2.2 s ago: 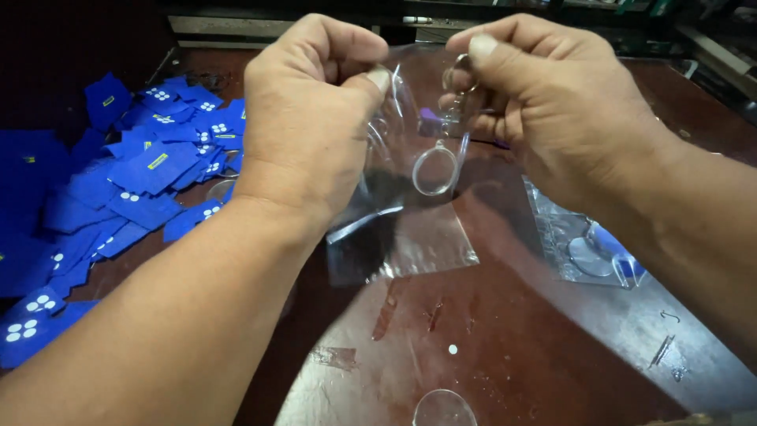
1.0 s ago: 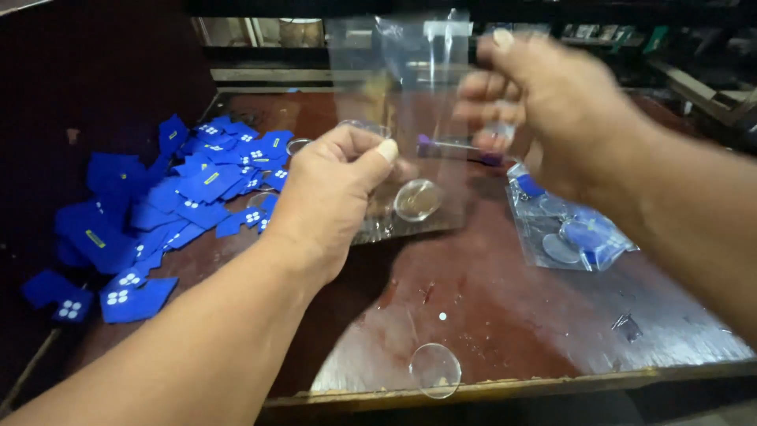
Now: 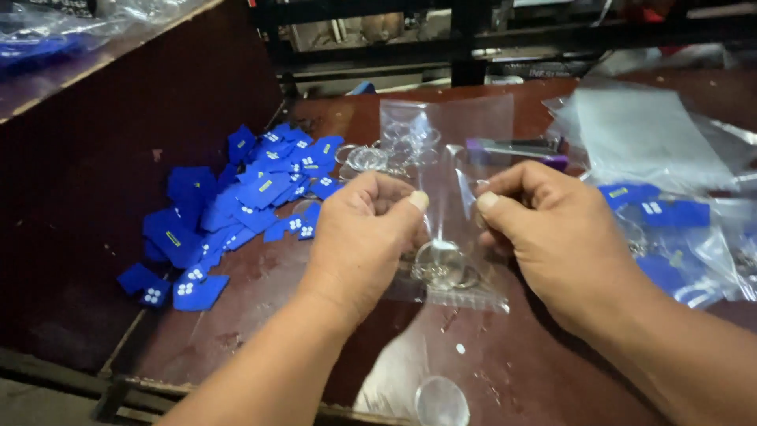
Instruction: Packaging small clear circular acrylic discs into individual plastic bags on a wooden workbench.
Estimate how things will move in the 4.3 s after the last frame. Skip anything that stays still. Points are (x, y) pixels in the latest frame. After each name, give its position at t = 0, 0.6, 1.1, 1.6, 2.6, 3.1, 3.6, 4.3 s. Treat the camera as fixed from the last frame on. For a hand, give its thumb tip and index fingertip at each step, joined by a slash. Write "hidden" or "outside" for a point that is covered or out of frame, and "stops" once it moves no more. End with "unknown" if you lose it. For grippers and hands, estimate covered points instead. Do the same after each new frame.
clear plastic bag: (450, 204) (457, 205) (452, 202) (455, 208) (457, 205) (468, 200) (457, 208) (456, 181)
clear round keychain with metal ring: (442, 266) (454, 270) (448, 267) (453, 270) (457, 272) (464, 268) (460, 268) (459, 245)
clear acrylic disc: hidden hidden (384, 190) (384, 190) (384, 190) (384, 190) (394, 148) (412, 71)
left hand: (423, 198)/(416, 206) (429, 215)/(432, 221) (418, 220)/(426, 222) (427, 223)/(434, 223) (424, 223)/(428, 223) (291, 185)/(295, 173) (405, 187)/(383, 191) (408, 64)/(393, 65)
right hand: (483, 200)/(481, 206) (497, 201)/(498, 207) (485, 195)/(487, 202) (490, 203)/(489, 206) (495, 193)/(490, 204) (504, 191)/(500, 201) (492, 197)/(483, 202) (488, 173)/(490, 184)

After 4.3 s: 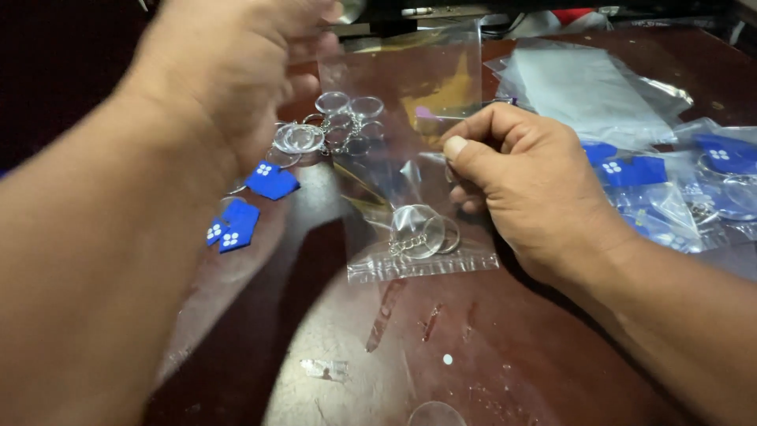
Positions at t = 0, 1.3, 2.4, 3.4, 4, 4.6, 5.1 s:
clear plastic bag: (410, 156) (413, 175) (420, 177) (407, 202) (413, 207) (414, 208) (410, 213)
clear round keychain with metal ring: (421, 232) (422, 235) (435, 237) (416, 264) stops
clear acrylic disc: (345, 9) (440, 91) (450, 90) (444, 189) (417, 67) (396, 78) (404, 58)
left hand: (337, 4)/(318, 4) (409, 70)/(410, 34) (386, 131)/(381, 139) (362, 149)/(362, 150) (376, 144)/(375, 154) (368, 135)/(372, 150) (374, 141)/(376, 136)
right hand: (446, 144)/(451, 157) (449, 85)/(453, 93) (460, 78)/(462, 94) (443, 177)/(446, 183) (434, 53)/(441, 67) (417, 64)/(426, 71) (427, 38)/(433, 54)

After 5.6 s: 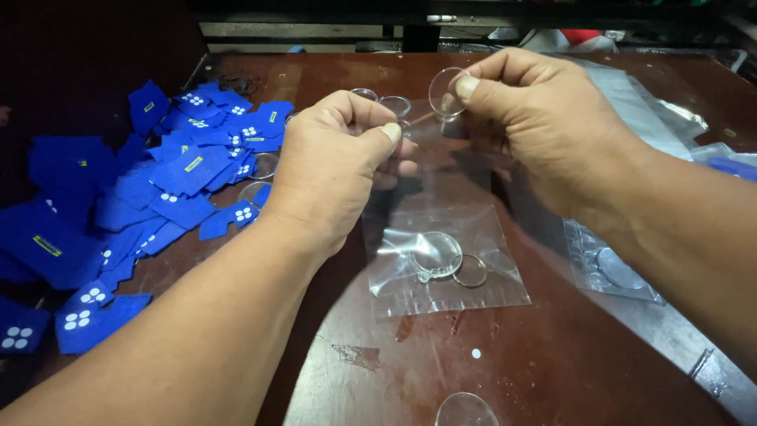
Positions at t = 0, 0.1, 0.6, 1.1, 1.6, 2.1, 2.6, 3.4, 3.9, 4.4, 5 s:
clear plastic bag: (440, 207) (439, 207) (436, 205) (430, 198) (431, 195) (429, 199) (430, 201) (431, 202) (434, 205) (435, 206) (430, 202)
clear round keychain with metal ring: (444, 259) (443, 258) (438, 255) (432, 247) (433, 245) (431, 249) (431, 249) (433, 250) (436, 254) (438, 256) (436, 248)
clear acrylic disc: (450, 92) (448, 94) (448, 92) (468, 211) (468, 211) (466, 214) (473, 92) (452, 103) (449, 113) (456, 131) (510, 221)
left hand: (396, 130)/(395, 125) (395, 128)/(396, 125) (386, 126)/(395, 117) (379, 126)/(392, 117) (380, 134)/(389, 120) (381, 133)/(388, 122) (385, 125)/(388, 124) (385, 123)/(390, 128) (386, 138)/(394, 126) (391, 132)/(396, 129) (382, 118)/(389, 118)
right hand: (453, 85)/(464, 93) (451, 87)/(461, 92) (454, 85)/(457, 83) (512, 64)/(509, 52) (468, 227)/(447, 179) (458, 228)/(467, 210) (474, 79)/(497, 71) (447, 90)/(469, 89) (447, 103)/(468, 97) (446, 111)/(465, 112) (470, 141)/(475, 135)

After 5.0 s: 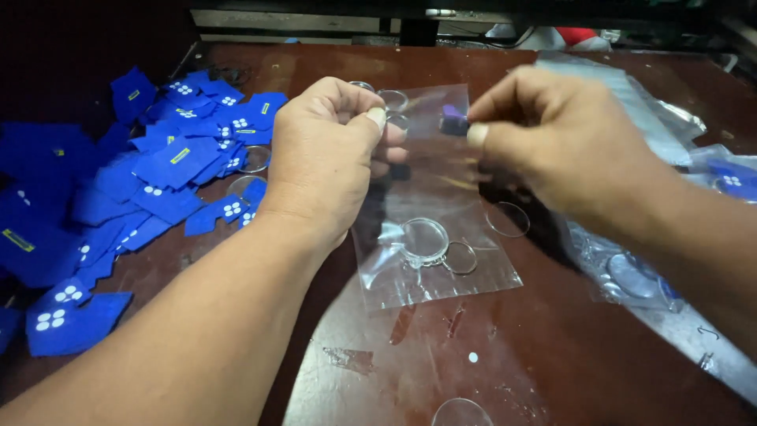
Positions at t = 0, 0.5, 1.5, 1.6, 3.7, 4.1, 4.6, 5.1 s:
clear acrylic disc: (507, 219) (499, 212) (464, 94) (464, 95) (493, 205) stops
left hand: (376, 112)/(384, 112) (374, 115)/(384, 115) (386, 123)/(390, 120) (386, 127)/(390, 120) (374, 118)/(382, 118) (376, 121)/(382, 123) stops
right hand: (468, 136)/(473, 129) (489, 226)/(492, 216) (469, 78)/(491, 85) (468, 82)/(488, 88) (557, 83)/(543, 85) (489, 181)/(479, 172) (483, 159)/(479, 182) (492, 216)/(495, 198)

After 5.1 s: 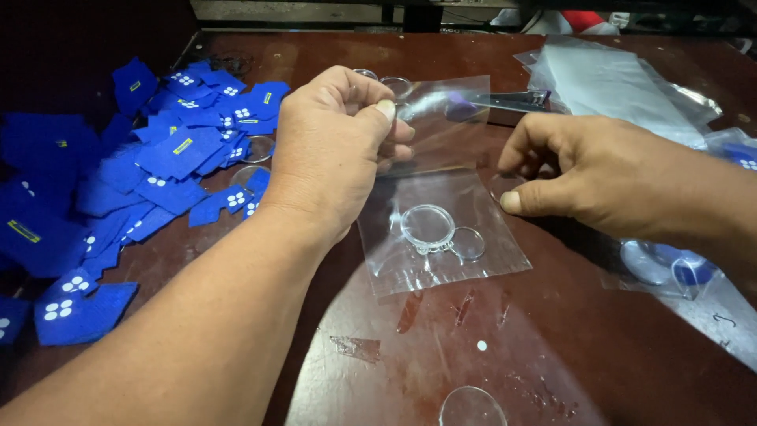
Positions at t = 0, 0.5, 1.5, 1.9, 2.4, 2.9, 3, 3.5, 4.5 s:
clear acrylic disc: (507, 189) (501, 48) (467, 68) (459, 89) (460, 93) (462, 89) (459, 94) (457, 87) (451, 86)
left hand: (385, 106)/(393, 107) (391, 116)/(399, 109) (399, 116)/(406, 117) stops
right hand: (502, 201)/(504, 183) (512, 23)/(508, 50) (481, 61)/(483, 77) (463, 79)/(468, 91) (466, 83)/(470, 96) (469, 79)/(475, 93) (467, 82)/(472, 96) (462, 76)/(467, 89) (459, 73)/(463, 85)

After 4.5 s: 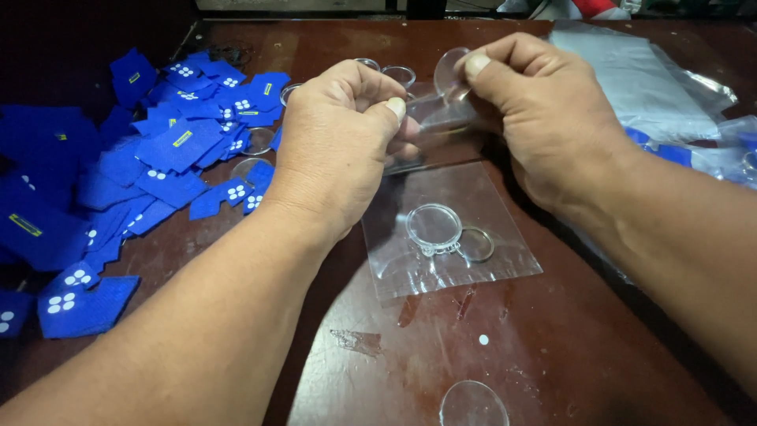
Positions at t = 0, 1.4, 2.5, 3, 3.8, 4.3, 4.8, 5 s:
clear plastic bag: (442, 187) (439, 188) (439, 188) (452, 199) stops
clear round keychain with metal ring: (444, 233) (440, 233) (442, 232) (445, 238) (453, 248) (452, 248) stops
clear acrylic disc: (454, 75) (442, 104) (471, 189) (535, 108) (495, 136) (509, 125) (508, 127) (510, 133)
left hand: (397, 105)/(407, 102) (396, 106)/(406, 102) (392, 116)/(403, 98) (423, 140)/(438, 124) (401, 94)/(408, 103) (426, 137)/(428, 141) (424, 144)/(424, 145) (420, 147)/(430, 140)
right hand: (462, 61)/(466, 74) (458, 67)/(459, 76) (466, 196)/(468, 179) (540, 95)/(542, 108) (492, 125)/(494, 135) (505, 113)/(508, 124) (508, 113)/(512, 122) (507, 122)/(512, 133)

